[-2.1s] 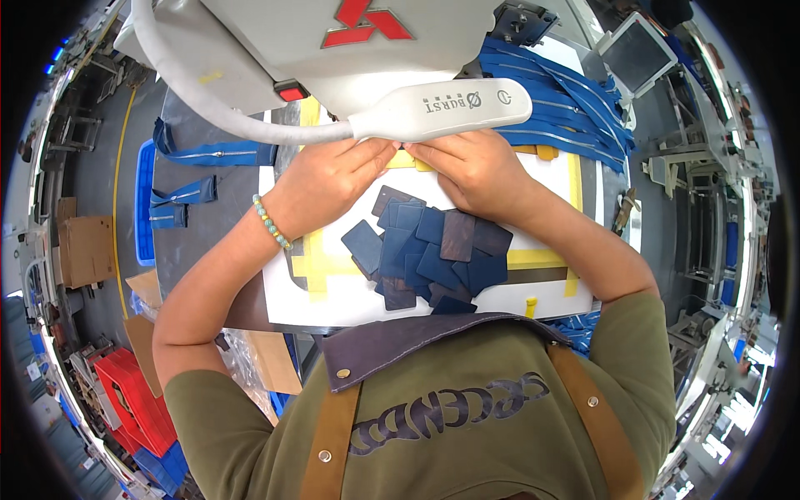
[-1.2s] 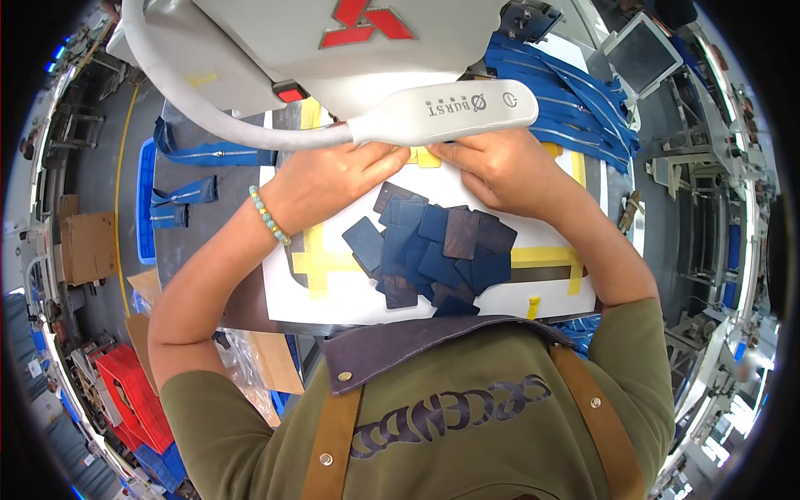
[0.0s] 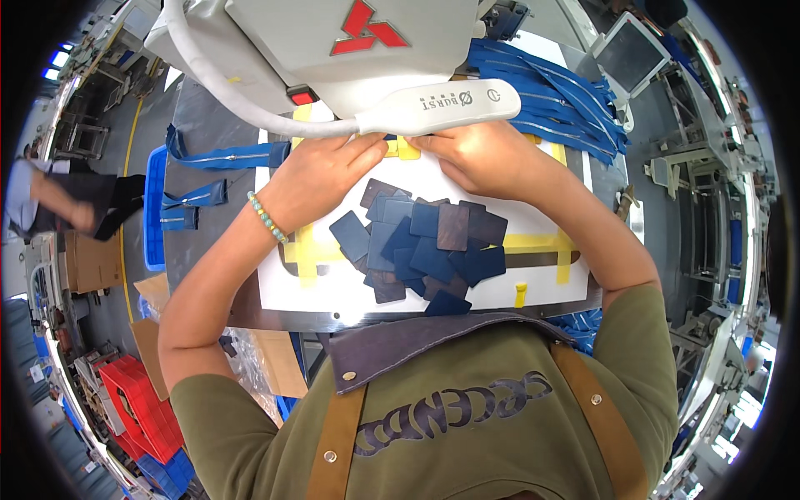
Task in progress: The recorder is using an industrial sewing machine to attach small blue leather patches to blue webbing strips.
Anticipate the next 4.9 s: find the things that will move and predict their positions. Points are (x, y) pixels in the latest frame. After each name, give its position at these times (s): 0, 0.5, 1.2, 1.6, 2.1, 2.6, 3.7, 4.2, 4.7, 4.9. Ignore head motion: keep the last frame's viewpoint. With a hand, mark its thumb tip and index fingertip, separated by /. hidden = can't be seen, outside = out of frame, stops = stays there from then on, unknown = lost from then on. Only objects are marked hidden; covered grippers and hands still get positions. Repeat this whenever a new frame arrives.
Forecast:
blue zipper strip with leather end patch: hidden hidden (418, 139) (422, 154) (467, 154) (459, 155) (463, 171) (461, 169) (448, 175) (448, 162)
left hand: (358, 163)/(378, 146) (342, 153)/(346, 144) (348, 150)/(341, 136) (335, 173)/(333, 148) (411, 172)/(414, 163) (403, 168)/(403, 162) (398, 179)/(401, 170) (401, 170)/(397, 163) (398, 160)/(400, 162) (392, 152)/(399, 146)
right hand: (447, 156)/(420, 141) (451, 145)/(425, 128) (456, 141)/(447, 134) (463, 173)/(447, 161) (459, 141)/(458, 150) (454, 150)/(457, 158) (426, 178)/(422, 168) (421, 177)/(418, 164) (413, 191)/(413, 167) (420, 159)/(408, 148)

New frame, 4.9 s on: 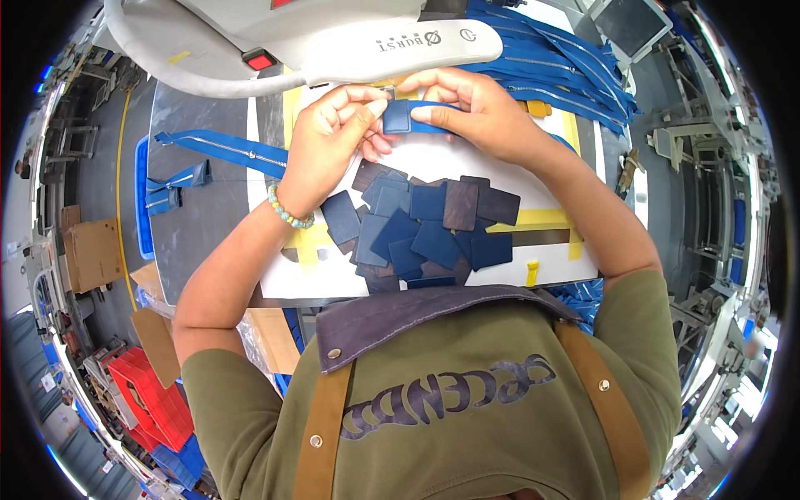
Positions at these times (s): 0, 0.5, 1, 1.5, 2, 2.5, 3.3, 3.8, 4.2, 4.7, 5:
blue zipper strip with leather end patch: (444, 119) (443, 129) (453, 123) (454, 126) (457, 133) (461, 135) (459, 127) (456, 148) (303, 200) (226, 123) (254, 112)
blue zipper strip with leather end patch: (231, 150) (231, 150) (231, 150) (231, 150) (231, 150) (231, 150) (231, 150) (231, 150) (231, 150) (231, 150) (254, 153)
left hand: (380, 110)/(389, 104) (388, 128)/(390, 106) (384, 123)/(384, 118) (383, 123)/(386, 111) (391, 131)/(385, 105) (390, 134)/(392, 117) (379, 119)/(376, 116) (356, 151)/(350, 129) (284, 145)/(344, 157) (161, 147)/(161, 131) (261, 149)/(258, 101)
right hand: (411, 116)/(399, 106) (416, 111)/(399, 116) (419, 130)/(408, 110) (422, 125)/(398, 106) (420, 139)/(400, 96) (427, 128)/(414, 113) (418, 128)/(412, 112) (438, 141)/(427, 125) (441, 332)/(410, 301) (522, 134)/(517, 113) (489, 190)/(475, 161)

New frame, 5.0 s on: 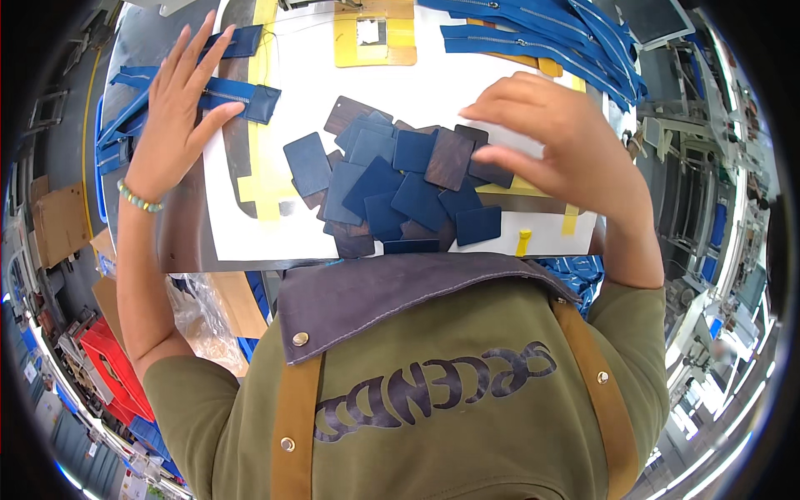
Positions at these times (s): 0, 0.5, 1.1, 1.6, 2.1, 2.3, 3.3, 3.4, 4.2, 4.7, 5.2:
blue zipper strip with leather end patch: (215, 49) (143, 48) stops
blue zipper strip with leather end patch: (206, 92) (156, 88) (137, 102) stops
brownish dark leather patch: (449, 159) (439, 158) (423, 124) (355, 70) (377, 43) (378, 40) (373, 35) (370, 35) (360, 39) (365, 36) (371, 32)
left hand: (220, 90)/(220, 35) (164, 83)/(141, 51) (385, 174)/(412, 154) (316, 105)/(343, 75) (332, 65)/(345, 53) (335, 63)/(354, 47) (331, 64)/(359, 46) (330, 61)/(358, 43) (322, 67)/(343, 45) (338, 65)/(358, 46) (338, 60)/(353, 39)
right hand: (491, 149)/(479, 113) (462, 174)/(451, 131) (425, 145)/(422, 159) (415, 74)/(430, 54) (416, 49)/(413, 40) (412, 61)/(399, 44) (388, 88)/(394, 53) (385, 91)/(390, 53) (391, 81)/(372, 42) (391, 91)/(375, 47) (498, 45)/(497, 28)

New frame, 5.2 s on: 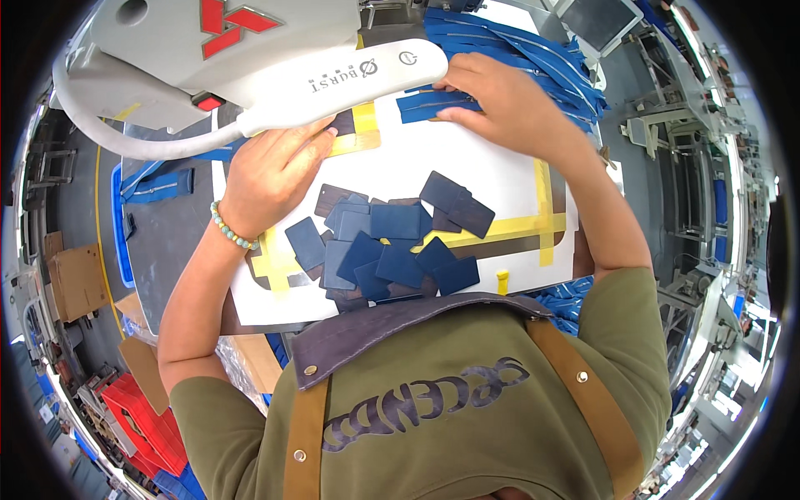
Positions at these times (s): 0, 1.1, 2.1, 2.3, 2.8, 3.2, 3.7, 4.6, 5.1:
blue zipper strip: (456, 102) (443, 118) (389, 121) (429, 111) (422, 110) (420, 109) (422, 107) (437, 108) (436, 109)
left hand: (320, 150)/(327, 132) (321, 149)/(323, 137) (336, 162)/(338, 131) (337, 160)/(338, 131) (337, 159)/(337, 133) (337, 161)/(336, 132) (338, 161)/(335, 138) (324, 177)/(333, 132) (333, 173)/(337, 135)
right hand: (450, 108)/(447, 91) (395, 119)/(379, 99) (363, 99)/(359, 78) (374, 76)/(363, 51) (421, 114)/(398, 111) (414, 122)/(401, 117) (397, 125)/(365, 123) (392, 131)/(356, 129) (392, 133)/(359, 131)

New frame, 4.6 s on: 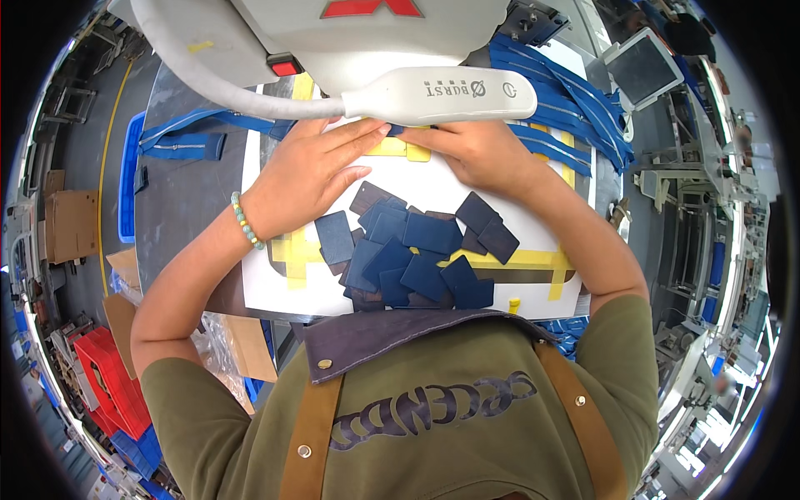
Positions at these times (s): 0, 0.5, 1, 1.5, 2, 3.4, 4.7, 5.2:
brownish dark leather patch: (395, 129) (396, 130) (398, 131) (398, 125) (401, 130) (388, 118) (394, 126) (407, 173)
blue zipper strip: (488, 132) (488, 133) (487, 132) (477, 130) (484, 132) (490, 126) (489, 135) (461, 217)
left hand: (363, 173)/(382, 131) (374, 172)/(386, 135) (375, 171)/(389, 136) (379, 165)/(387, 135) (364, 160)/(387, 139) (358, 160)/(379, 140) (334, 146)/(351, 120) (367, 182)/(390, 138)
right hand: (438, 143)/(405, 134) (439, 146)/(409, 137) (427, 146)/(413, 137) (448, 154)/(423, 138) (453, 159)/(424, 139) (466, 157)/(419, 139) (461, 139)/(445, 123) (465, 210)/(454, 197)

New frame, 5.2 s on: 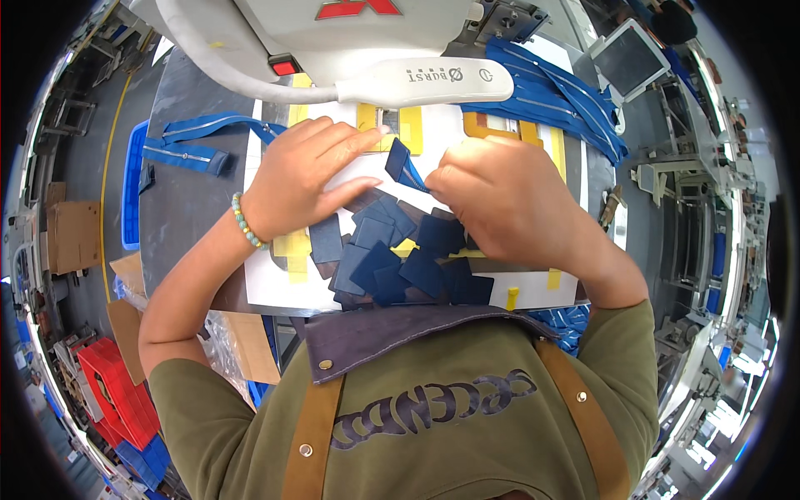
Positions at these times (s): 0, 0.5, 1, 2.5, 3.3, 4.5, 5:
brownish dark leather patch: (398, 159) (392, 133) (395, 136) (305, 132) (304, 115) (269, 120) (269, 120)
blue zipper strip: (450, 197) (475, 141) (478, 147) (263, 244) (225, 209) (209, 117) (209, 117)
dark navy leather patch: (479, 207) (479, 207) (479, 207) (479, 207) (479, 207) (471, 220) (421, 191)
left hand: (361, 172)/(381, 130) (388, 135)/(389, 130) (367, 141)/(363, 126) (288, 146)/(304, 157) (248, 130)/(265, 124) (419, 307)/(457, 263) (385, 208)/(404, 194)
right hand: (454, 190)/(443, 179) (450, 133)/(450, 142) (463, 150)/(450, 137) (433, 189)/(410, 182) (449, 189)/(427, 181) (477, 231)/(478, 205) (417, 183)/(409, 200)

